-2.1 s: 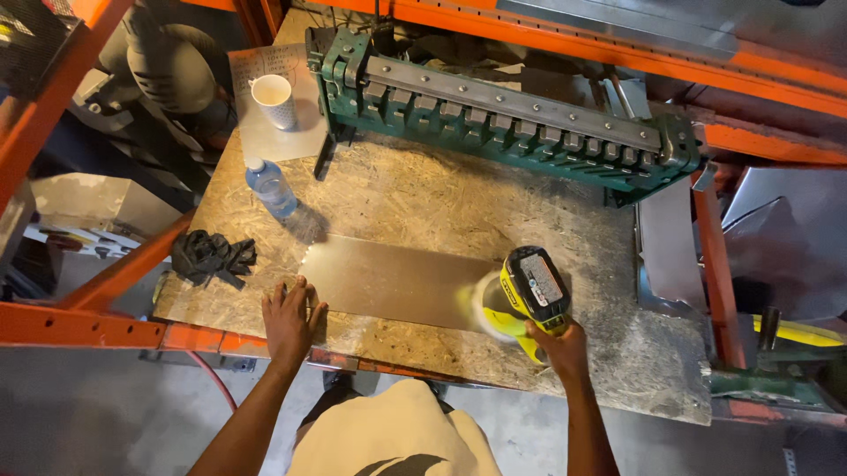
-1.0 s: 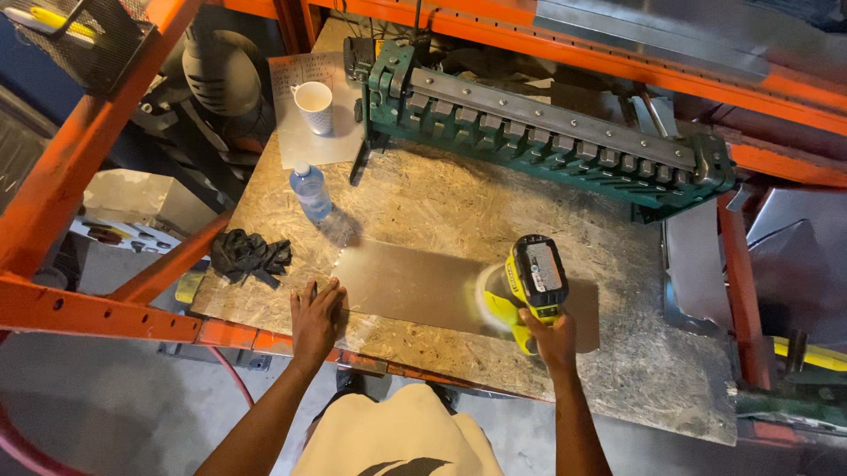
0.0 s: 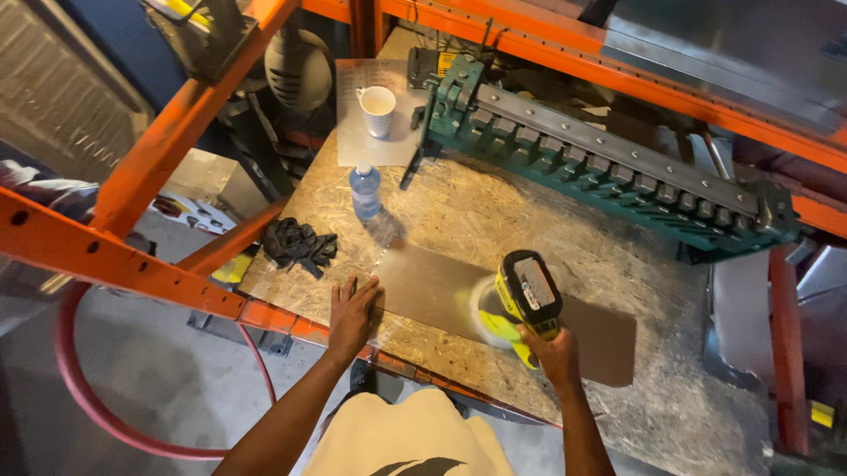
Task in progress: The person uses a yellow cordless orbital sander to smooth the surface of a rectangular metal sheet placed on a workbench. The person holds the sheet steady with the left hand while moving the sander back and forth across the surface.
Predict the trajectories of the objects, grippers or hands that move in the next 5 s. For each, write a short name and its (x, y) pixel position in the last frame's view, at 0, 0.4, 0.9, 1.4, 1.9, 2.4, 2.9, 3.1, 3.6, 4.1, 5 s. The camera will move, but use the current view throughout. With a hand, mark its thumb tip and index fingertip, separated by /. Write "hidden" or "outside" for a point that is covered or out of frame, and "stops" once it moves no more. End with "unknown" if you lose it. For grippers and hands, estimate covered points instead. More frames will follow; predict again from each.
yellow cordless orbital sander: (517, 304) (496, 289) (467, 288) (440, 271) (416, 262) (418, 267) (406, 270) (420, 260) (417, 258) (434, 265) (455, 272)
left hand: (375, 313)/(383, 290) (376, 301)/(384, 286) (374, 308)/(380, 286) (369, 302)/(374, 279) (362, 298)/(367, 287) (353, 290)/(354, 285) (352, 289)/(353, 281) (352, 290)/(353, 283) (360, 289)/(360, 281) (373, 291)/(372, 279) (376, 297)/(383, 276)
right hand: (522, 330)/(530, 330) (496, 315)/(502, 323) (463, 316)/(479, 309) (441, 299)/(454, 297) (420, 287)/(433, 295) (422, 297)/(432, 296) (400, 301)/(420, 300) (415, 285)/(429, 284) (416, 282)/(426, 290) (423, 286)/(441, 291) (448, 297)/(453, 301)

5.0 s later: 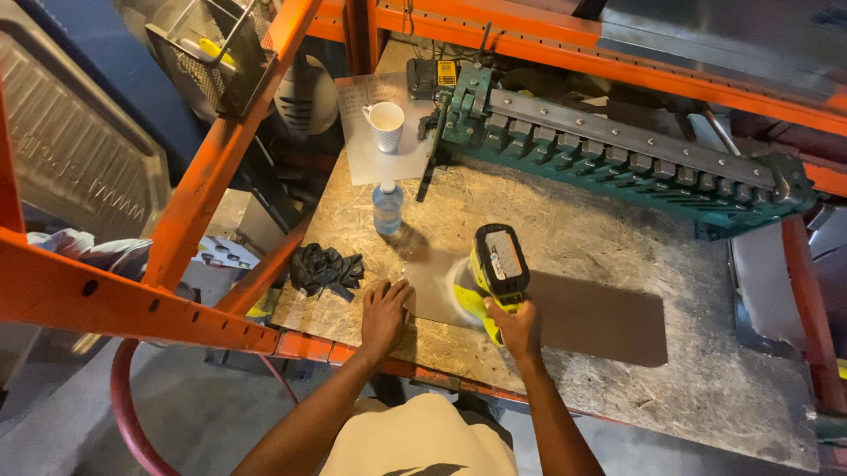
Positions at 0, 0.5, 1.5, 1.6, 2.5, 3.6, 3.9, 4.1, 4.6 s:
yellow cordless orbital sander: (490, 278) (505, 283) (523, 291) (527, 295) (548, 292) (583, 305) (602, 297) (601, 306) (615, 313)
rectangular metal sheet: (532, 308) (538, 307) (548, 305) (549, 306) (556, 306) (562, 305) stops
right hand: (486, 303)/(491, 307) (499, 307)/(516, 317) (527, 319)/(535, 314) (535, 325)/(541, 319) (547, 321)/(557, 320) (589, 336)/(595, 336) (599, 320)/(605, 322) (608, 332)/(617, 331) (624, 343)/(630, 335)

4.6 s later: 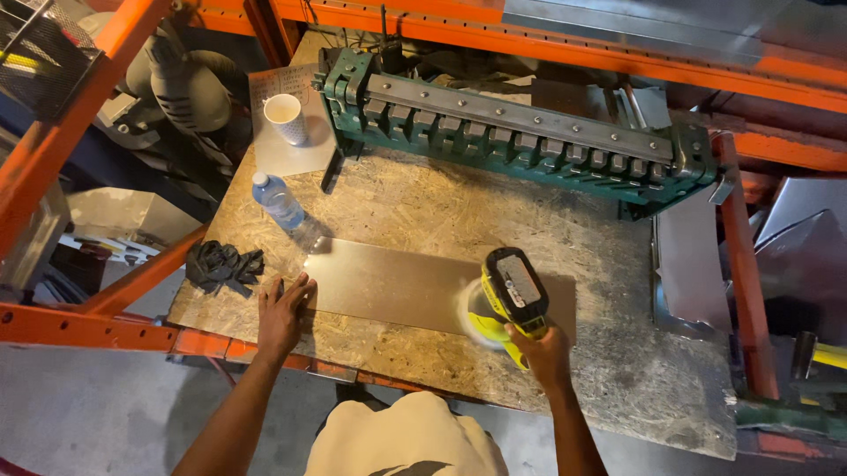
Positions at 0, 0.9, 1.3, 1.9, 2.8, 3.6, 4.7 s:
yellow cordless orbital sander: (504, 300) (552, 299) (567, 297) (580, 306) (577, 304) (569, 294) (506, 297)
right hand: (509, 330)/(520, 321) (547, 323)/(560, 329) (562, 318)/(575, 326) (577, 324)/(589, 334) (575, 328)/(588, 336) (565, 311)/(578, 319) (510, 325)/(522, 323)

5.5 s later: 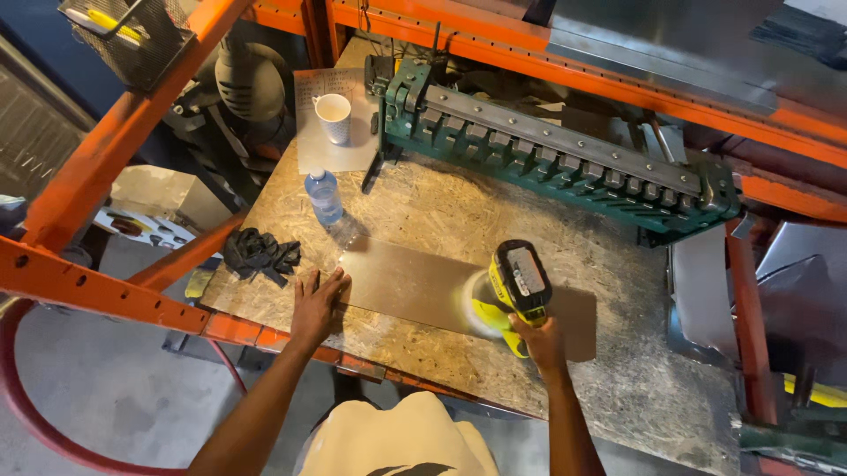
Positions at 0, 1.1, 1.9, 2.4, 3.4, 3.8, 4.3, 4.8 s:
yellow cordless orbital sander: (511, 292) (466, 282) (430, 276) (419, 269) (379, 258) (363, 253) (371, 258) (375, 254)
left hand: (338, 303)/(350, 279) (333, 299)/(348, 278) (334, 300)/(334, 268) (332, 298)/(328, 265) (315, 294)/(314, 266) (306, 289)/(310, 272) (305, 294)/(310, 281) (314, 294)/(318, 282)
right hand: (511, 318)/(518, 318) (467, 305)/(475, 308) (431, 300)/(440, 300) (419, 294)/(427, 293) (382, 288)/(399, 290) (363, 278)/(390, 287) (375, 285)/(389, 292) (380, 279)/(390, 290)

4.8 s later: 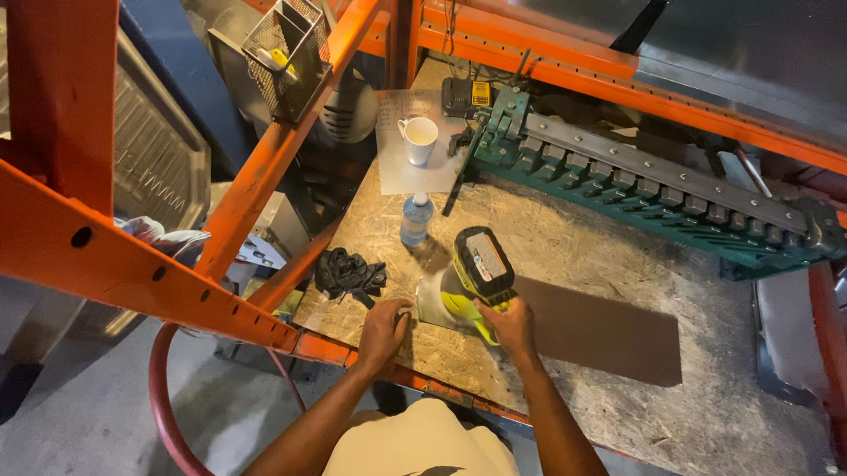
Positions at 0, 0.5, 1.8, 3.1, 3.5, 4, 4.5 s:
yellow cordless orbital sander: (475, 280) (480, 286) (541, 307) (649, 345) (652, 356) (690, 394) (765, 451)
rectangular metal sheet: (547, 321) (547, 321) (555, 316) (573, 319) (575, 321) (572, 319) (583, 321)
left hand: (407, 316)/(411, 305) (413, 311)/(415, 297) (415, 308)/(425, 300) (435, 312)/(430, 293) stops
right hand: (479, 306)/(491, 319) (481, 315)/(492, 317) (538, 331)/(548, 337) (668, 401)/(656, 384) (673, 418)/(661, 392) (739, 447)/(709, 428) outside

